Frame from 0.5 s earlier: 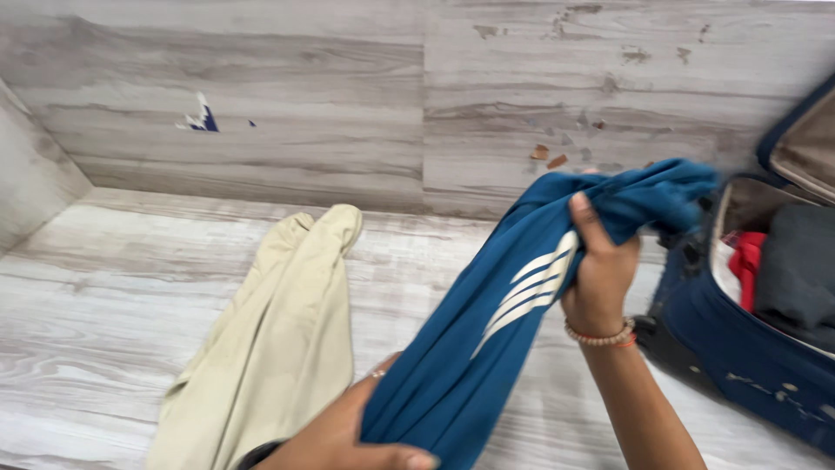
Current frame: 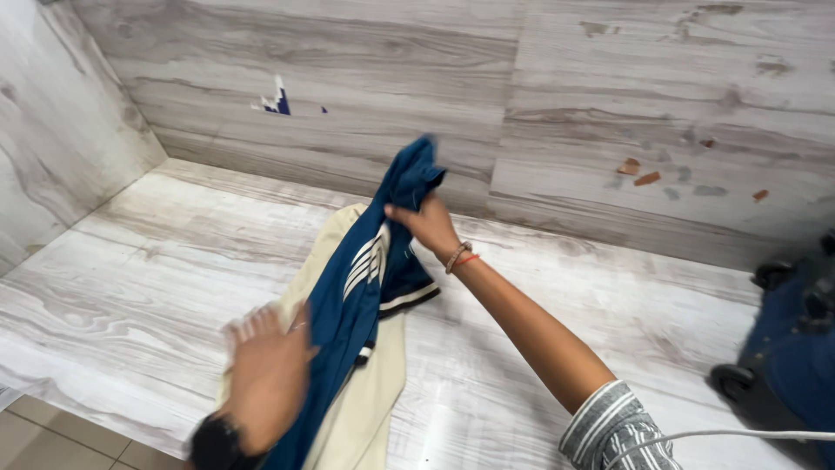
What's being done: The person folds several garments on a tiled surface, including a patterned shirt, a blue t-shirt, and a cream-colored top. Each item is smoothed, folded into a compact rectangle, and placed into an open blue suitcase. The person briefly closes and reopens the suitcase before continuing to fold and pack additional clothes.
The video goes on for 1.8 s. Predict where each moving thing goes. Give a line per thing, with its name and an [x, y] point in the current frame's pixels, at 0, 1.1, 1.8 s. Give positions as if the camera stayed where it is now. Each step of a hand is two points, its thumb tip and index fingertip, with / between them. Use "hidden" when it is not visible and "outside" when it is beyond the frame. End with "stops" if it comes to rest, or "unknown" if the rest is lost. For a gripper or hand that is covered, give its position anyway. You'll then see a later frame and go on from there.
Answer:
left hand: [316, 350]/[305, 309] [508, 290]/[512, 286] outside
right hand: [392, 211]/[409, 189] [737, 357]/[744, 294] outside

